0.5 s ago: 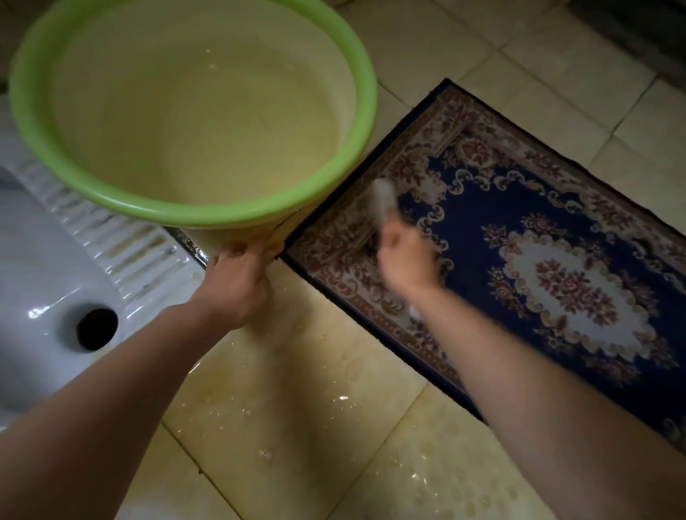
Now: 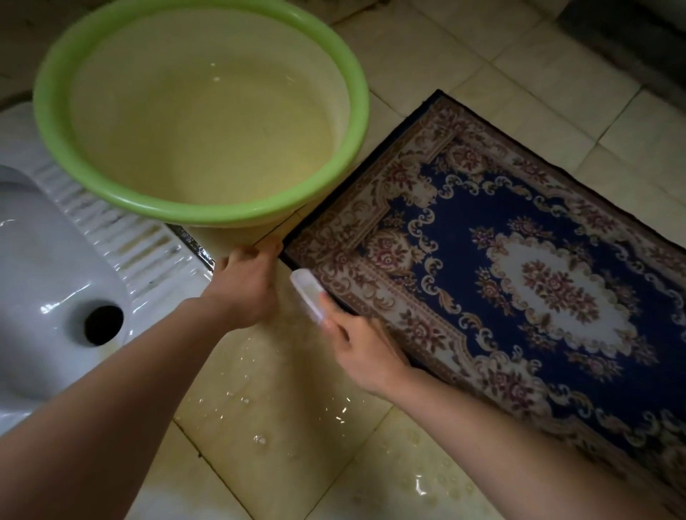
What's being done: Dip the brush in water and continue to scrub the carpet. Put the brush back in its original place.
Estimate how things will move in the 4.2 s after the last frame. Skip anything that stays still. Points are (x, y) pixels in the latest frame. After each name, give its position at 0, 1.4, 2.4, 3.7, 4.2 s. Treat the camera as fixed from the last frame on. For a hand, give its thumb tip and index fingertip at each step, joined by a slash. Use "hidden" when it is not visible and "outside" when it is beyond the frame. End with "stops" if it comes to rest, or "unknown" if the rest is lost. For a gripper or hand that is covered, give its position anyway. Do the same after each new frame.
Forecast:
white scrub brush with handle: (330, 319) (264, 137) hidden hidden hidden
left hand: (268, 284)/(277, 234) (262, 198)/(241, 211) unknown
right hand: (325, 315)/(318, 284) (267, 138)/(275, 137) unknown

